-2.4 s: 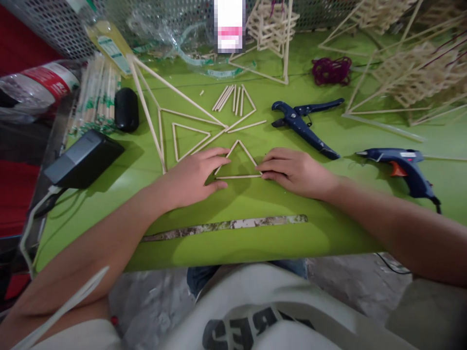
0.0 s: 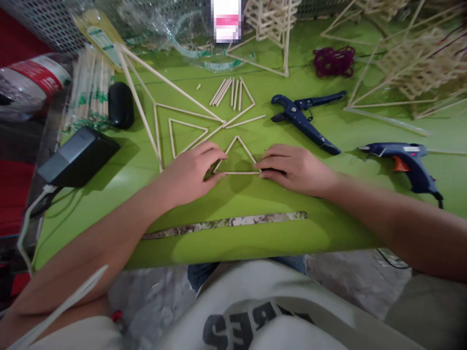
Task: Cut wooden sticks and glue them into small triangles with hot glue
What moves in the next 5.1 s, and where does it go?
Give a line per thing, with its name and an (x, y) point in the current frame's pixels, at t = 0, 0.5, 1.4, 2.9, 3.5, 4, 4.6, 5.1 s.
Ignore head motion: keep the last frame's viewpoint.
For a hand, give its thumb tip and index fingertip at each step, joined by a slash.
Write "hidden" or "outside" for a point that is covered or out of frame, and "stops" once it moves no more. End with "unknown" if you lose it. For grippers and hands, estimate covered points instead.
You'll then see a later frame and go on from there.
blue hot glue gun: (405, 157) (405, 157) (405, 153) hidden (317, 163) (317, 163) (317, 165) (318, 167)
left hand: (222, 173)/(228, 161) (210, 168)/(223, 157) (206, 160)/(215, 148) (243, 204)/(239, 204) (244, 196)/(244, 184) stops
right hand: (261, 174)/(253, 172) (265, 172)/(254, 172) (393, 165)/(409, 172) unknown

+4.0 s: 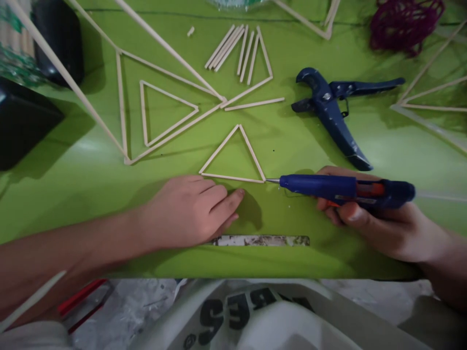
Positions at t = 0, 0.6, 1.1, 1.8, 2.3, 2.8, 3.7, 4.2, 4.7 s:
blue hot glue gun: (349, 191) (348, 193) (347, 195) (346, 195) (347, 197) (349, 200) (348, 199) outside hidden
right hand: (338, 209)/(319, 204) (333, 210)/(325, 210) (330, 211)/(328, 213) (326, 215)/(333, 216) (326, 217)/(333, 217) (326, 220)/(327, 218) (325, 218)/(318, 211) outside/(372, 182) unknown

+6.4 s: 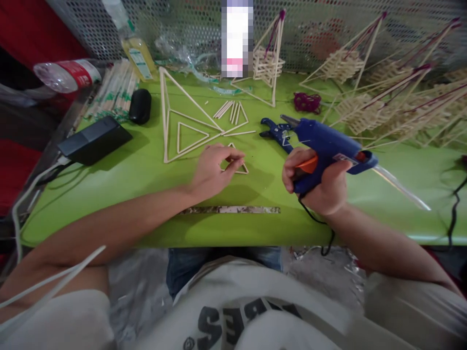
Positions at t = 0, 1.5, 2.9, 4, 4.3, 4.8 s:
blue hot glue gun: (327, 149) (283, 173) (335, 121) (277, 130) (274, 131) (264, 135)
left hand: (247, 161)/(248, 161) (271, 192)/(259, 187) (214, 132)/(207, 144) (225, 164)/(223, 162) (224, 174)/(228, 168) (229, 176)/(230, 174)
right hand: (347, 154)/(289, 169) (316, 185)/(267, 202) (358, 123)/(305, 142) (278, 129)/(262, 146) (273, 133)/(264, 149) (257, 138)/(257, 153)

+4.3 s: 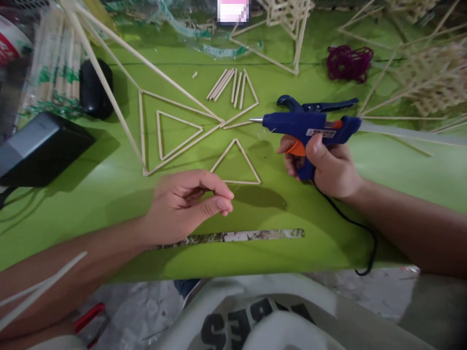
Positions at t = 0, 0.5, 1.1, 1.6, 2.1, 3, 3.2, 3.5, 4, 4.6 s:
blue hot glue gun: (310, 129) (288, 132) (282, 131) stops
left hand: (228, 204)/(234, 202) (235, 202)/(237, 203) stops
right hand: (311, 136)/(287, 154) (279, 140)/(273, 156) (274, 137)/(278, 158) (273, 138)/(279, 159) stops

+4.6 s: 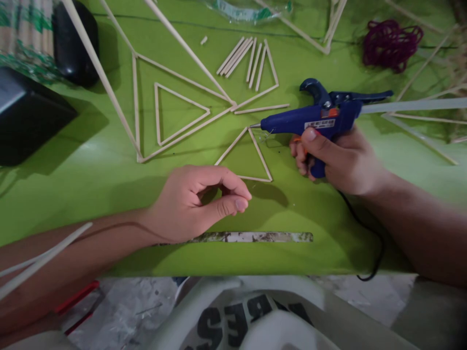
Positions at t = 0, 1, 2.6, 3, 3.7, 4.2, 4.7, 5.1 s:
blue hot glue gun: (313, 122) (317, 120) (311, 122) (325, 116) hidden hidden hidden hidden
left hand: (245, 200)/(247, 206) (247, 200)/(247, 205) (246, 199)/(248, 203) (247, 200)/(249, 204) (232, 185)/(237, 180) (226, 213)/(247, 157) (221, 189)/(238, 143) (208, 133)/(216, 131)
right hand: (303, 131)/(301, 157) (304, 126)/(298, 151) (299, 129)/(291, 150) (317, 120)/(296, 147) unknown

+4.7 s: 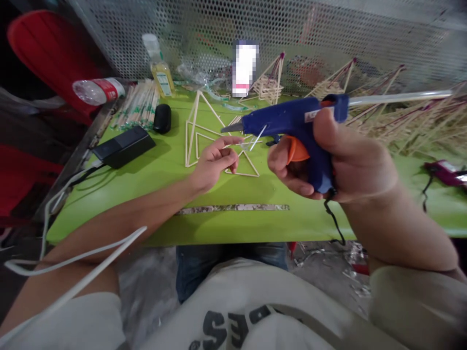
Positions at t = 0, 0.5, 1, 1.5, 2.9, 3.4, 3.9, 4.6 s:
blue hot glue gun: (301, 124) (296, 122) (306, 132) (277, 175) (258, 173) stops
left hand: (240, 157)/(244, 144) (227, 150)/(230, 149) (213, 157)/(217, 156) (207, 185)/(197, 175) (214, 175)/(220, 176) (215, 176)/(221, 177) unknown
right hand: (313, 104)/(277, 166) (306, 119)/(281, 144) (308, 130)/(289, 148) (269, 182)/(262, 182) (251, 178)/(251, 185) (251, 177)/(251, 184) (251, 177)/(251, 183) (247, 175)/(259, 194)

